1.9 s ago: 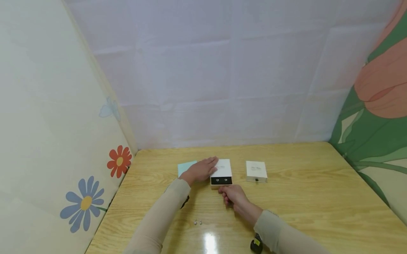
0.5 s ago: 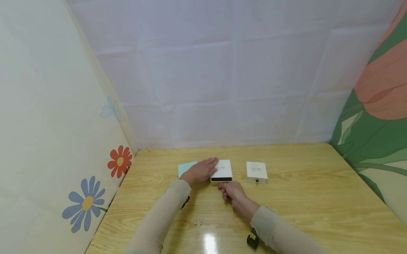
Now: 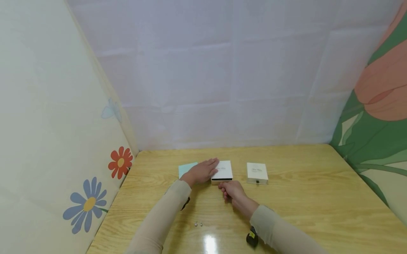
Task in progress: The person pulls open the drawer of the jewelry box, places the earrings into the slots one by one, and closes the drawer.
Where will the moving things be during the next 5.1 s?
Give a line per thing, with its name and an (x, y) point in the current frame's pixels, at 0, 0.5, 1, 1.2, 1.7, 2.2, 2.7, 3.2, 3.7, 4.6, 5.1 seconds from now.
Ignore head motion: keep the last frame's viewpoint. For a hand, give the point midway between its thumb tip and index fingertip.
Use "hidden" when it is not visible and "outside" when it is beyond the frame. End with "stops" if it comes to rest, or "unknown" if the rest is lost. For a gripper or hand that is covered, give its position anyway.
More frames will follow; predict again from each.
turquoise jewelry box with drawer: (186, 169) (186, 169) (186, 169) (186, 169) (186, 169) (186, 169) (186, 169) (186, 169) (186, 169) (193, 177) (192, 179)
right hand: (223, 189) (223, 187) (222, 186) (222, 186) (222, 186) (219, 187) (213, 188) (206, 187) (200, 190) (193, 189) (192, 189)

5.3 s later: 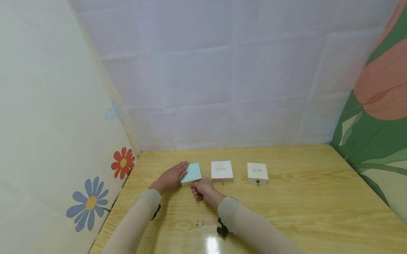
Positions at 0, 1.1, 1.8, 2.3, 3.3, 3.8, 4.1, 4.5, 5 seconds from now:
right hand: (193, 189) (193, 190) (194, 191) (194, 192) (194, 195) (194, 196) stops

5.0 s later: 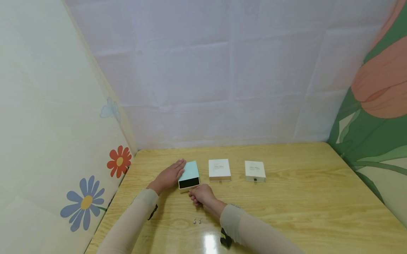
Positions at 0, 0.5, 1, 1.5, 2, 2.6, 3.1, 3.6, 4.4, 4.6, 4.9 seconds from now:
right hand: (192, 197) (192, 200) (191, 201) (191, 203) (191, 205) (196, 209) (202, 220) (202, 225) stops

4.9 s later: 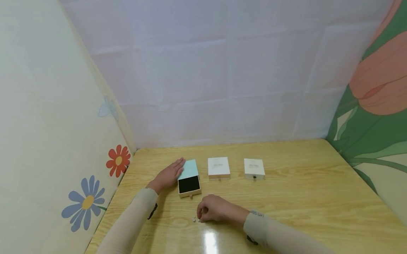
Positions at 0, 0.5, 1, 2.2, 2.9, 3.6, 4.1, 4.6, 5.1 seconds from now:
small silver earring: (199, 220) (199, 220) (198, 215) (192, 185) (190, 185) (192, 186) stops
right hand: (203, 223) (202, 224) (203, 218) (195, 187) stops

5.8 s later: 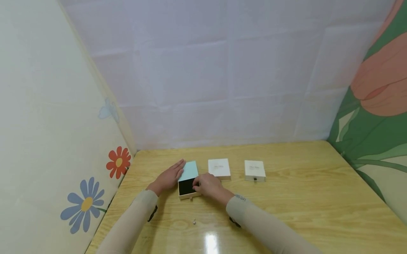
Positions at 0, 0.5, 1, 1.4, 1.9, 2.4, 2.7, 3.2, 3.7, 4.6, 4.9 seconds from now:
small silver earring: (195, 222) (195, 222) (195, 222) (195, 222) (195, 222) (195, 222) (195, 222) (193, 223) (192, 222) (189, 213) (188, 210)
right hand: (195, 190) (191, 191) (190, 208) (191, 214) (193, 221) (197, 226) (195, 227) (195, 227) (195, 226) (196, 218) (194, 215)

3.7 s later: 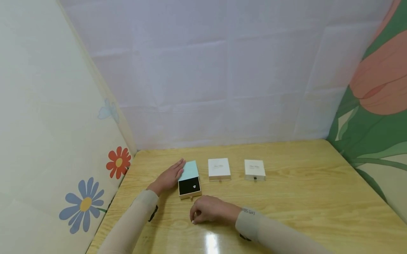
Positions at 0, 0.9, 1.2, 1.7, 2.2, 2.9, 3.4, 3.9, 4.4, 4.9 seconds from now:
small silver earring: (193, 222) (190, 213) (189, 209) (186, 194) (183, 190) (182, 189) stops
right hand: (195, 225) (196, 217) (194, 214) (190, 199) (188, 195) (187, 195) (187, 195) (185, 192) stops

